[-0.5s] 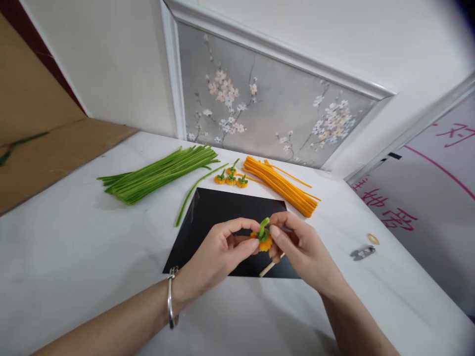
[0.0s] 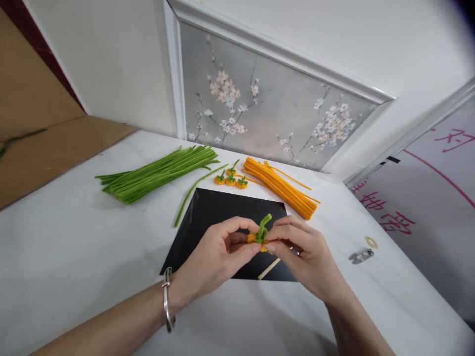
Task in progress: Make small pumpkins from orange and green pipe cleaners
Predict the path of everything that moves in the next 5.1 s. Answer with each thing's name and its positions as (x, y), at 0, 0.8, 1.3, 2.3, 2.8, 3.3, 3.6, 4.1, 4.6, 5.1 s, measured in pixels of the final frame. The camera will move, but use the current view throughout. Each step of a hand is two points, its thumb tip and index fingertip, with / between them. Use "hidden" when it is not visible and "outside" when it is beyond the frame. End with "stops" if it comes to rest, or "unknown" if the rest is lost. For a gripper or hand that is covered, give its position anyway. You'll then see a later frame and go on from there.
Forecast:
small orange pipe cleaner pumpkin with green stem: (260, 237) (260, 239) (254, 238) (251, 243) (257, 241) (259, 247) (259, 245) (256, 249) (254, 249) (252, 246)
left hand: (263, 247)/(262, 235) (258, 245)/(263, 222) (250, 238)/(261, 232) (249, 248)/(261, 239) (263, 246)/(256, 231) (258, 253)/(264, 244) (262, 249)/(264, 241) (262, 254)/(270, 251) (259, 257)/(266, 252) (257, 251)/(263, 245)
right hand: (270, 241)/(264, 244) (275, 234)/(272, 228) (273, 235)/(266, 230) (265, 245)/(257, 250) (281, 234)/(273, 234) (268, 243)/(269, 254) (278, 234)/(275, 242) (271, 244)/(258, 248) (273, 248)/(258, 256) (267, 245)/(261, 252)

